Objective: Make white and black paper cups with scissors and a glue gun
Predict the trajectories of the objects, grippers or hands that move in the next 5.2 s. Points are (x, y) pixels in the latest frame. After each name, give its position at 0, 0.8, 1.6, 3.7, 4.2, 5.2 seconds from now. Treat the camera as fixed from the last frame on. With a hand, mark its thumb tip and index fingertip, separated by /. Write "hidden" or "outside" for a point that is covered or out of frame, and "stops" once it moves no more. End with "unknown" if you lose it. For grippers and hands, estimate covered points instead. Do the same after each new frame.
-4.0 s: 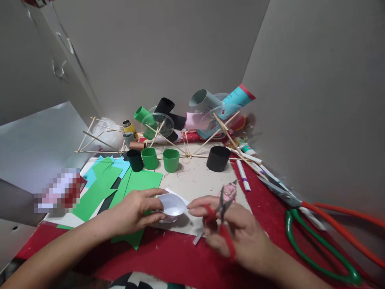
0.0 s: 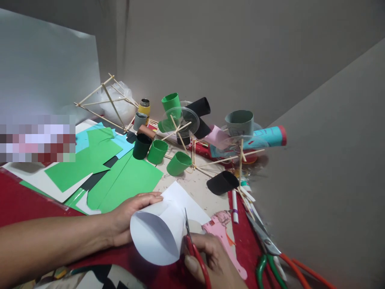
white paper cup: (158, 233) (157, 228) (156, 231) (151, 222) (156, 220) (158, 242)
small red-handled scissors: (192, 245) (193, 242) (193, 242) hidden (203, 252) (192, 247)
left hand: (165, 199)/(162, 201) (164, 200)/(163, 203) (165, 199)/(163, 200) (163, 192)/(155, 195) (165, 191)/(162, 196) (172, 202)/(162, 213)
right hand: (182, 261)/(197, 269) (186, 252)/(202, 268) (178, 256)/(206, 268) unknown

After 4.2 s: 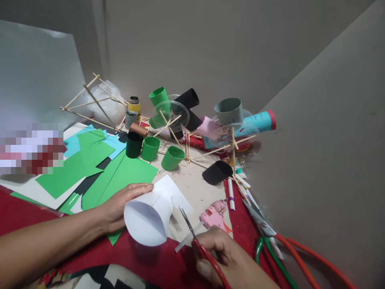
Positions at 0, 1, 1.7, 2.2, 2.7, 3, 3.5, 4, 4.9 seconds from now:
white paper cup: (149, 217) (151, 238) (150, 236) (148, 243) (148, 241) (159, 209) (166, 198) (163, 195) (153, 185)
small red-handled scissors: (197, 242) (189, 239) (189, 235) (190, 240) (190, 238) (194, 224) (192, 224) (191, 220) (189, 229)
left hand: (156, 188)/(154, 193) (163, 198)/(155, 210) (162, 196)/(158, 207) (163, 197)/(155, 212) (163, 194)/(157, 207) (157, 187)/(162, 193) (160, 214)/(172, 186) (155, 209)/(158, 174) (145, 187)/(156, 168)
right hand: (199, 269)/(215, 273) (182, 257)/(205, 264) (180, 249)/(208, 263) (180, 262)/(210, 267) (180, 251)/(209, 267) (183, 234)/(203, 256) (179, 223)/(199, 243) (177, 223)/(196, 242) (186, 237)/(193, 267)

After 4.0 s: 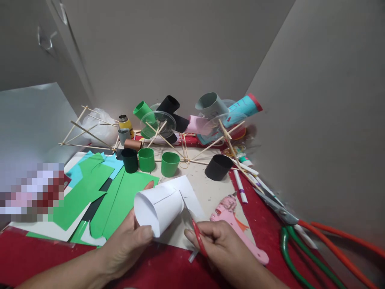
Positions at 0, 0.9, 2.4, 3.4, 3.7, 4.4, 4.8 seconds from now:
white paper cup: (159, 208) (146, 200) (154, 212) (159, 218) (158, 217) (160, 218) (159, 221)
small red-handled scissors: (196, 228) (196, 238) (196, 231) (194, 227) (195, 226) (197, 229) (198, 229)
left hand: (147, 225)/(154, 187) (134, 205)/(150, 181) (149, 232)/(147, 184) (153, 238)/(151, 188) (151, 238)/(149, 188) (154, 241)/(153, 187) (154, 245)/(155, 186)
right hand: (180, 234)/(207, 251) (191, 247)/(209, 280) (189, 237)/(206, 270) (184, 234)/(204, 260) (187, 233)/(207, 259) (190, 235)/(206, 266) (189, 236)/(213, 262)

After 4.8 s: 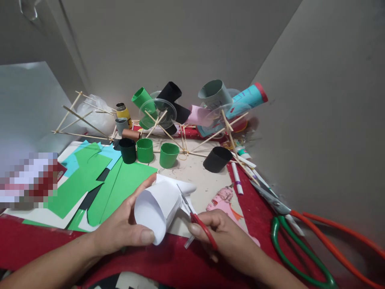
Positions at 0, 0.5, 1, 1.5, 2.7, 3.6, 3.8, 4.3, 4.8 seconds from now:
white paper cup: (157, 210) (156, 210) (157, 216) (158, 220) (158, 210) (155, 210) (153, 211) (154, 214) (153, 220)
small red-handled scissors: (195, 218) (195, 219) (195, 219) (196, 221) (194, 219) (197, 220) (196, 221) (196, 222) (195, 226)
left hand: (152, 234)/(153, 176) (147, 235)/(154, 175) (149, 244)/(157, 178) (149, 246)/(161, 180) (154, 230)/(161, 181) (151, 225)/(159, 180) (149, 223)/(160, 182) (149, 227)/(163, 184) (149, 236)/(165, 188)
right hand: (187, 224)/(208, 248) (185, 227)/(209, 248) (186, 229)/(210, 250) (184, 233)/(208, 251) (180, 228)/(205, 247) (183, 229)/(211, 248) (181, 231)/(208, 247) (181, 234)/(211, 250) (183, 244)/(206, 259)

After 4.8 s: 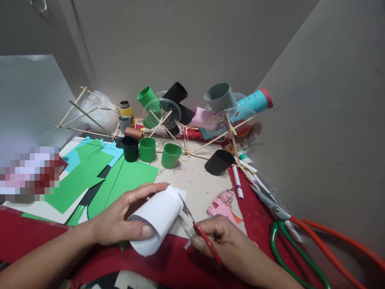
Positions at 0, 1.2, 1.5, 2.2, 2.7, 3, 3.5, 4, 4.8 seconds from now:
white paper cup: (156, 219) (157, 208) (156, 208) (155, 207) (157, 210) (157, 210) (156, 210) (156, 214) (155, 221)
left hand: (153, 234)/(169, 188) (152, 217)/(160, 179) (152, 209)/(163, 185) (153, 203)/(159, 184) (155, 207)/(163, 188) (156, 204)/(163, 187) (156, 204)/(164, 186) (157, 210)/(164, 186) (154, 218)/(165, 188)
right hand: (185, 244)/(206, 260) (181, 241)/(209, 249) (182, 243)/(209, 250) (182, 242)/(207, 250) (181, 242)/(209, 250) (182, 242)/(213, 250) (182, 240)/(212, 251) (184, 241)/(213, 252) (184, 244)/(212, 255)

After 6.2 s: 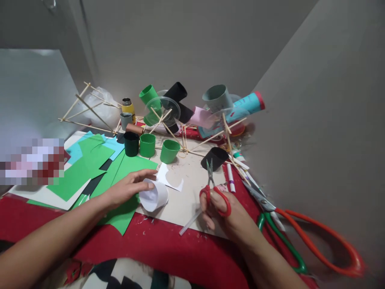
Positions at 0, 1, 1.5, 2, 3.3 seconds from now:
white paper cup: (154, 196) (162, 193) (162, 193) (162, 193) (170, 189)
small red-handled scissors: (212, 189) (233, 184) (233, 189) (224, 194) (227, 188)
white paper offcut: (169, 180) (158, 161) (151, 149) (86, 245) hidden
right hand: (208, 190)/(203, 211) (223, 185)/(219, 200) (221, 190)/(218, 203) (214, 196)/(211, 206) (214, 190)/(222, 206)

